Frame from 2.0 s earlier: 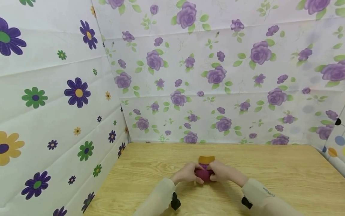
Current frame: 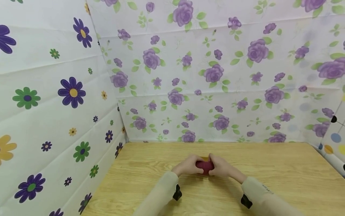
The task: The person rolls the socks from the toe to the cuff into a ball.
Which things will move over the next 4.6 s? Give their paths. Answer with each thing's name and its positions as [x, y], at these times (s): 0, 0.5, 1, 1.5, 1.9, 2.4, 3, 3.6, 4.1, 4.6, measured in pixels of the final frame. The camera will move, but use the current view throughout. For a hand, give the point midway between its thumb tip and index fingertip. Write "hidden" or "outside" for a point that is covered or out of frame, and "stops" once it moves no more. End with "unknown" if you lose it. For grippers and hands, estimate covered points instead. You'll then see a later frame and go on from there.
maroon, purple and mustard socks: [205, 166] [207, 168] [207, 168] [206, 168] [203, 165] [202, 164] [210, 163] [209, 157] [204, 152] [206, 154]
left hand: [202, 167] [204, 166] [202, 163] [200, 161] [201, 159] [200, 157] [204, 154] [206, 154] [204, 148] [206, 151]
right hand: [206, 166] [208, 166] [208, 166] [206, 161] [206, 166] [206, 161] [208, 163] [205, 156] [206, 150] [208, 152]

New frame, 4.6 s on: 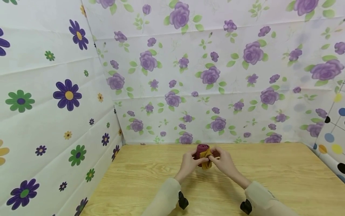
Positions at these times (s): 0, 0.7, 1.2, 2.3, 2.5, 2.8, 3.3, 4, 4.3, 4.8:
maroon, purple and mustard socks: [203, 155] [202, 155] [205, 163] [210, 166] [205, 164] [203, 161] [202, 162] [201, 150] [204, 149] [210, 149]
left hand: [204, 152] [200, 152] [202, 159] [207, 162] [203, 157] [199, 153] [199, 154] [195, 145] [198, 144] [202, 146]
right hand: [206, 153] [207, 152] [208, 150] [207, 154] [209, 149] [210, 150] [211, 153] [201, 160] [205, 155] [219, 150]

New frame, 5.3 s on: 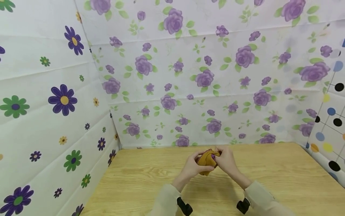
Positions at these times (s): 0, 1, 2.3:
left hand: [207, 156] [202, 155] [199, 159]
right hand: [214, 155] [206, 154] [205, 163]

